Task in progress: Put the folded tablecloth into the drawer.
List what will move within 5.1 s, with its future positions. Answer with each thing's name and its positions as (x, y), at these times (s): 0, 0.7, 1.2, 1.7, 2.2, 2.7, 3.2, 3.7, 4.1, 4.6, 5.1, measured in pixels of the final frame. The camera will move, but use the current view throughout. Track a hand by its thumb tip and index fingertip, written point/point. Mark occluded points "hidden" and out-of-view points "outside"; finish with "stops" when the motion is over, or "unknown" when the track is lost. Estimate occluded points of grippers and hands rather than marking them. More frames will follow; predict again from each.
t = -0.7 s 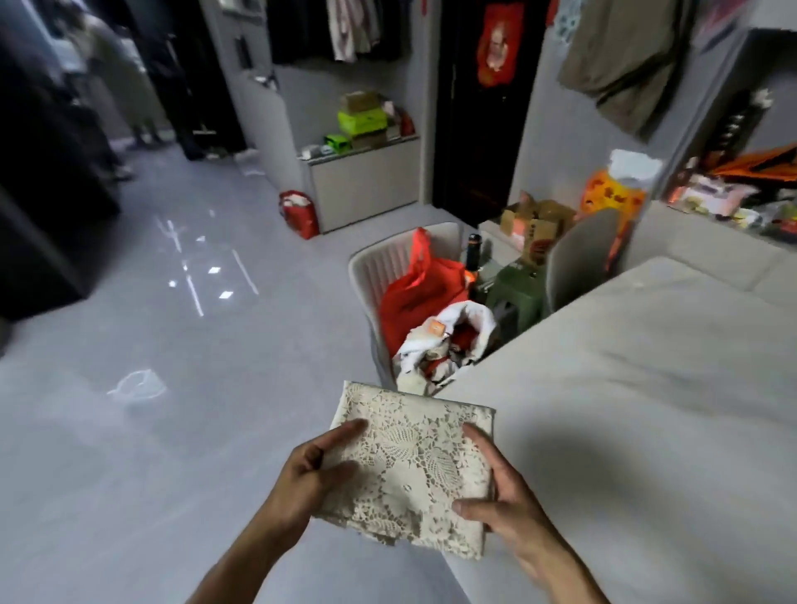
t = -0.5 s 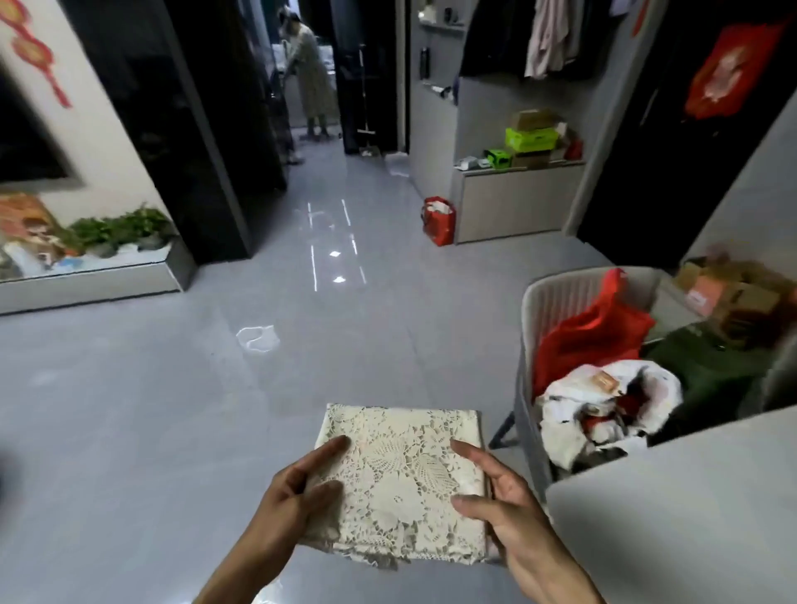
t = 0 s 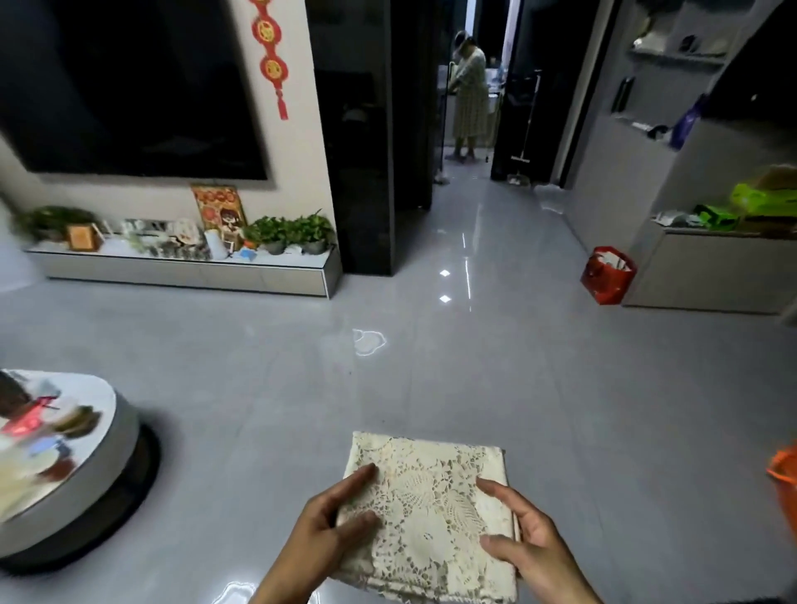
folded cream lace tablecloth: (426, 517) (250, 250) (236, 205) (255, 231) (270, 272) (264, 275) (271, 268) (275, 281) (284, 284) (278, 278) hidden
left hand: (378, 515)/(378, 470) (220, 267)/(224, 246) (214, 215)/(224, 206) (237, 236)/(246, 224) (264, 276)/(272, 269) (259, 274)/(268, 271) (259, 266)/(268, 259) (262, 276)/(272, 271) (270, 289)/(277, 281) (267, 289)/(273, 289) (273, 282)/(275, 275)
right hand: (481, 551)/(471, 491) (278, 255)/(272, 235) (259, 216)/(258, 205) (274, 245)/(272, 238) (297, 286)/(298, 284) (301, 289)/(302, 289) (286, 274)/(287, 276) (288, 280)/(290, 284) (295, 289)/(296, 290) (277, 294)/(274, 289) (294, 283)/(297, 277)

